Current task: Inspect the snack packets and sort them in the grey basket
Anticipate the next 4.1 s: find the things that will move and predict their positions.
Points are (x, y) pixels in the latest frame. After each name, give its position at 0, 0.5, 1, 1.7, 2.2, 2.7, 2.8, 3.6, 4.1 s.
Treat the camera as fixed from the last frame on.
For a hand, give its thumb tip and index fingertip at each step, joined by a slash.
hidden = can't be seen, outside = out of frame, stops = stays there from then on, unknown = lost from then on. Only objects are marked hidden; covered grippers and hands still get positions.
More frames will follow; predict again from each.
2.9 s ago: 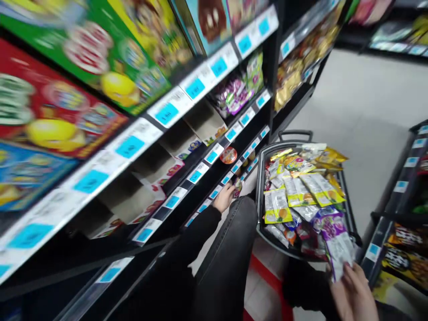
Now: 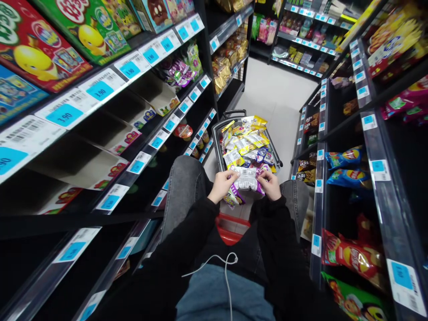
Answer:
purple and white grape candy packet: (233, 195) (230, 200) (227, 198) (226, 199) (227, 196) (228, 193) (227, 193) (226, 198) (224, 197)
left hand: (239, 174)/(239, 178) (240, 175)/(239, 173) (238, 174)/(237, 180) (233, 168)/(240, 177) (235, 171)/(235, 172) (235, 172)/(233, 179) (233, 171)/(231, 180) (240, 181)/(238, 173) (237, 178)/(238, 174)
right hand: (257, 176)/(260, 180) (260, 176)/(267, 167) (262, 176)/(262, 172) (265, 180)/(265, 177) (262, 177)/(262, 174) (267, 174)/(266, 174) (266, 175)/(265, 174) (261, 180)/(261, 176) (261, 181)/(259, 176)

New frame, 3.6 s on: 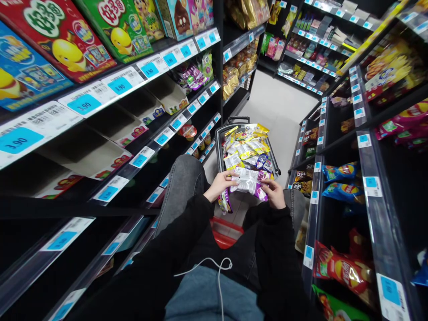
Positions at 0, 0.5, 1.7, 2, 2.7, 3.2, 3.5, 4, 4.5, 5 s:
purple and white grape candy packet: (225, 201) (223, 199) (225, 201) (225, 194) (226, 195) (226, 190) (240, 176) (242, 175) (244, 180) (243, 180)
left hand: (240, 184)/(238, 177) (237, 182)/(238, 178) (239, 183)/(237, 169) (224, 166)/(225, 172) (224, 166)/(226, 173) (213, 160)/(219, 170) (236, 178)/(232, 163) (238, 179)/(238, 168) (239, 181)/(236, 178) (239, 183)/(240, 175)

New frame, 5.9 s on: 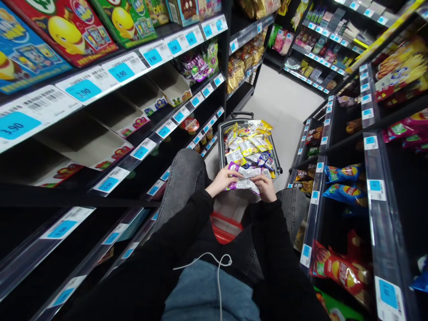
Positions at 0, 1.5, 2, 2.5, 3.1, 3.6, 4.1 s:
purple and white grape candy packet: (243, 181) (240, 176) (246, 170) (242, 177) stops
left hand: (238, 180)/(243, 177) (232, 176)/(233, 168) (237, 171)/(238, 166) (241, 181)/(242, 171) (241, 184)/(237, 165) (240, 181)/(237, 173) (236, 172)/(238, 165)
right hand: (256, 180)/(251, 180) (250, 179)/(253, 167) (259, 174)/(255, 169) (254, 180)/(252, 174) (243, 181)/(251, 168) (249, 179)/(251, 169) (251, 179)/(248, 175)

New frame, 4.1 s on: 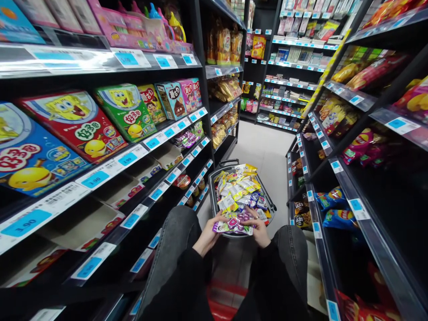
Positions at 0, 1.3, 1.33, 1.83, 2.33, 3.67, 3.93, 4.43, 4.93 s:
purple and white grape candy packet: (234, 224) (236, 223) (236, 224) (238, 221) (232, 225) (236, 224) (238, 226) (246, 211) (243, 198)
left hand: (229, 220)/(231, 213) (229, 221)/(230, 217) (230, 221)/(232, 220) (230, 219)/(232, 216) (225, 216)/(230, 211) (233, 224)/(226, 209) (232, 222)/(233, 218) (225, 217)/(221, 212) (218, 210)/(220, 206)
right hand: (245, 225)/(241, 221) (247, 222)/(248, 218) (248, 222)/(248, 218) (252, 216)/(250, 214) (247, 229)/(243, 226) unknown

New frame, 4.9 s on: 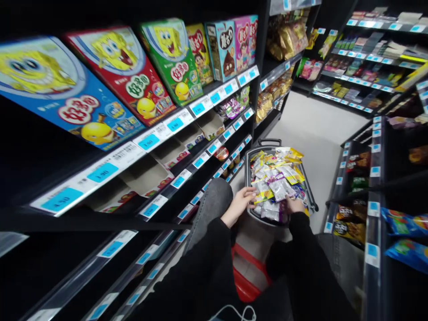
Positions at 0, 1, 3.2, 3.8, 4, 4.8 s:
purple and white grape candy packet: hidden (230, 108) (220, 132) (282, 205) (277, 205) (276, 205)
left hand: (254, 192)/(256, 188) (228, 116)/(231, 107) (219, 133)/(215, 132) (275, 217)/(282, 209) (270, 201)/(266, 182) (273, 204)/(273, 188)
right hand: (282, 196)/(283, 199) (288, 199)/(286, 200) (284, 198)/(283, 200) (287, 213)/(291, 199) (286, 214)/(289, 198) (289, 208)/(289, 204)

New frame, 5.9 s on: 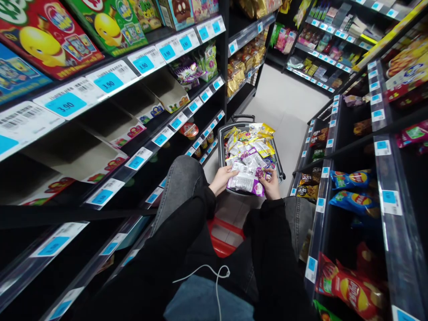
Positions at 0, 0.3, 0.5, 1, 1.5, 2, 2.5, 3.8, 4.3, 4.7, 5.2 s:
left hand: (240, 172)/(240, 166) (238, 169)/(241, 168) (237, 167)/(241, 167) (239, 168)/(246, 170) (242, 180)/(245, 175) (242, 173)/(246, 172) (232, 162)/(245, 170) (237, 165)/(238, 167) (240, 174)/(244, 174) (244, 179)/(246, 168) (243, 181)/(244, 176)
right hand: (259, 177)/(265, 171) (262, 175)/(265, 166) (261, 174)/(259, 170) (262, 175)/(260, 171) (254, 182)/(254, 179) (258, 178)/(256, 177) (259, 178)/(260, 173) (262, 177)/(266, 164) (260, 182)/(261, 183) unknown

